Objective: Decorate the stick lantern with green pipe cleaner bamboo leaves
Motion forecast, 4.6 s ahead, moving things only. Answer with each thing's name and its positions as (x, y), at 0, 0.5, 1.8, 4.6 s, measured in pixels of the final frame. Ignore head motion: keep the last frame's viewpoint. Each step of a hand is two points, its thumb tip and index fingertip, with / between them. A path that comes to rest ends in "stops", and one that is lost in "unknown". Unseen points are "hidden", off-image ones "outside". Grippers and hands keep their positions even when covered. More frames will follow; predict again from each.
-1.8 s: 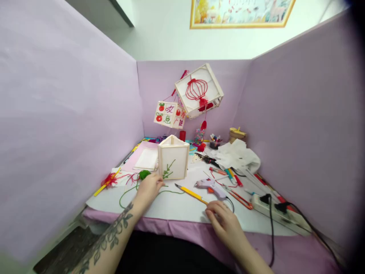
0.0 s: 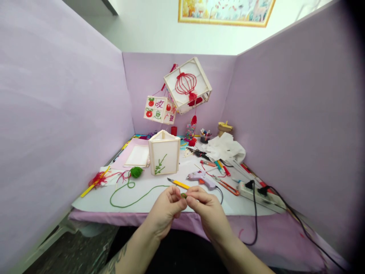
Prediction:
left hand: (190, 198)/(178, 198) (184, 206)/(192, 193) (188, 202)/(185, 211) (185, 213)/(190, 197)
right hand: (184, 198)/(183, 201) (184, 198)/(185, 206) (189, 205)/(184, 205) (194, 195)/(195, 198)

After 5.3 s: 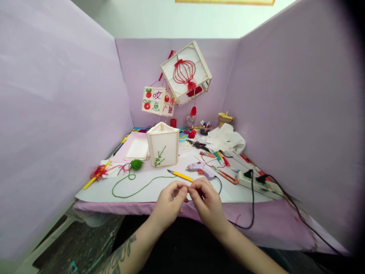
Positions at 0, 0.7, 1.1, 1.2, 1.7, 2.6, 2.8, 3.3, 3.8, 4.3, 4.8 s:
short green yarn piece: (188, 190) (186, 191) (187, 190) (187, 190) (187, 191) (187, 191) (181, 187) (173, 180) (164, 175) (163, 175) (167, 180)
orange thread snips: (227, 177) (227, 177) (227, 177) (227, 177) (227, 177) (227, 177) (223, 174) (218, 171) (179, 179) (168, 176) (170, 177)
left hand: (188, 187)/(189, 189) (187, 188)/(185, 195) (185, 190)/(186, 195) (185, 190)/(185, 196) (185, 190)/(184, 197) (185, 191)/(184, 198) (179, 186)/(178, 191) (173, 181)/(172, 185) (165, 174)/(163, 178) (163, 174)/(163, 176) (168, 176)/(166, 180)
right hand: (191, 188)/(191, 195) (191, 190)/(189, 194) (192, 188)/(191, 193) (191, 188)/(190, 193) (195, 190)/(192, 188) (195, 188)/(193, 192) (223, 170)/(217, 171) (221, 175)/(220, 173) (180, 184)/(178, 183) (170, 179)/(173, 185) (171, 177)/(172, 185)

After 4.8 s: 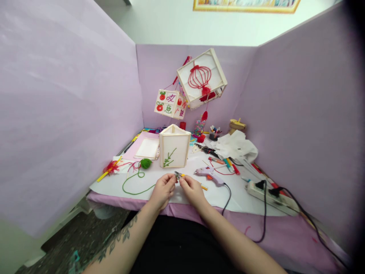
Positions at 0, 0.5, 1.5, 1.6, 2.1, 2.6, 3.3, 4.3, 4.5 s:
orange thread snips: (180, 178) (180, 178) hidden hidden hidden (235, 181) stops
lilac hot glue gun: (209, 176) (209, 176) (209, 176) (210, 172) (206, 165) (208, 177) (198, 184) stops
right hand: (181, 179)/(181, 186) (182, 178)/(184, 187) (221, 173)/(222, 172) (210, 174)/(216, 173) (204, 171)/(208, 174) (207, 183)/(202, 185) (192, 189)/(189, 185) (191, 190)/(187, 182) (191, 191)/(186, 181)

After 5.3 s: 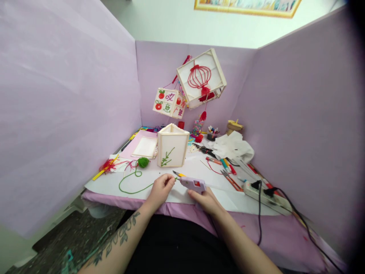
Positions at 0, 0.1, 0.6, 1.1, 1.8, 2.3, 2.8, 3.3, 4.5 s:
short green yarn piece: (177, 180) (177, 180) (179, 180) (179, 181) (176, 178) (173, 175) (179, 177) (191, 182) (198, 196)
lilac hot glue gun: (194, 185) (194, 185) (195, 185) (196, 185) (224, 165) (203, 167) (202, 169) (207, 169) (207, 169)
left hand: (175, 178)/(175, 182) (175, 178)/(175, 183) (176, 180)/(176, 184) (176, 181)/(176, 185) (175, 179)/(175, 183) (173, 174)/(172, 179) (148, 162)/(147, 167) (188, 179)/(186, 187) (197, 192)/(192, 203)
right hand: (187, 190)/(183, 180) (188, 191)/(184, 180) (189, 190)/(186, 184) (190, 191)/(186, 184) (220, 167)/(218, 169) (204, 171)/(206, 170) (204, 171)/(205, 170) (206, 177)/(203, 175) (205, 195)/(202, 198)

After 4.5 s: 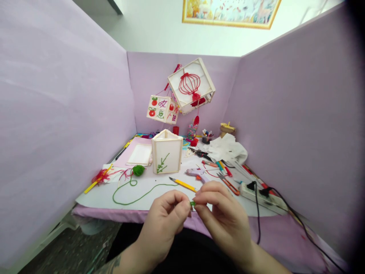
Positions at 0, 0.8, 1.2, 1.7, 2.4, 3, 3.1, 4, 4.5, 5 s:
short green yarn piece: (192, 204) (194, 213) (196, 215) (199, 218) (198, 218) (197, 216) (198, 215) (200, 211) (198, 207) (197, 207)
left hand: (190, 200)/(186, 212) (191, 208)/(187, 222) (193, 209)/(188, 224) (195, 214)/(190, 229) (195, 214)/(194, 228) (195, 214)/(196, 225) (194, 214)/(193, 228) (189, 211)/(193, 215) (195, 211)/(196, 216) (191, 213)/(192, 204)
right hand: (199, 202)/(196, 206) (223, 214)/(217, 207) (203, 218)/(198, 206) (199, 221)/(195, 211) (201, 219)/(196, 215) (200, 215)/(198, 212) (200, 216)/(198, 208) (207, 205)/(205, 212) (202, 209)/(201, 211) (202, 207)/(201, 210)

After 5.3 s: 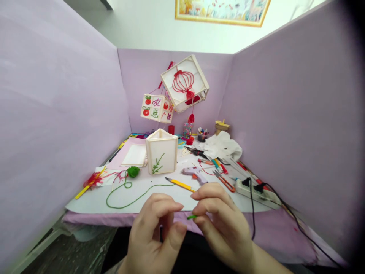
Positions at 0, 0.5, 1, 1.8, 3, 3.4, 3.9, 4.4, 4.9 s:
short green yarn piece: (192, 218) (189, 221) (192, 219) (190, 214) (194, 216) (191, 204) (192, 202) (189, 201) (186, 200)
left hand: (180, 220)/(182, 212) (186, 227)/(184, 215) (188, 226)/(188, 215) (182, 212)/(187, 225) (185, 213)/(189, 224) (180, 210)/(187, 210) (180, 206)/(186, 203) (184, 205)/(188, 212) (182, 197)/(182, 205)
right hand: (198, 214)/(195, 215) (200, 215)/(195, 220) (200, 217)/(196, 218) (196, 213)/(192, 212) (203, 209)/(199, 223) (195, 204)/(194, 211) (198, 195)/(195, 214) (198, 202)/(191, 218) (198, 190)/(198, 203)

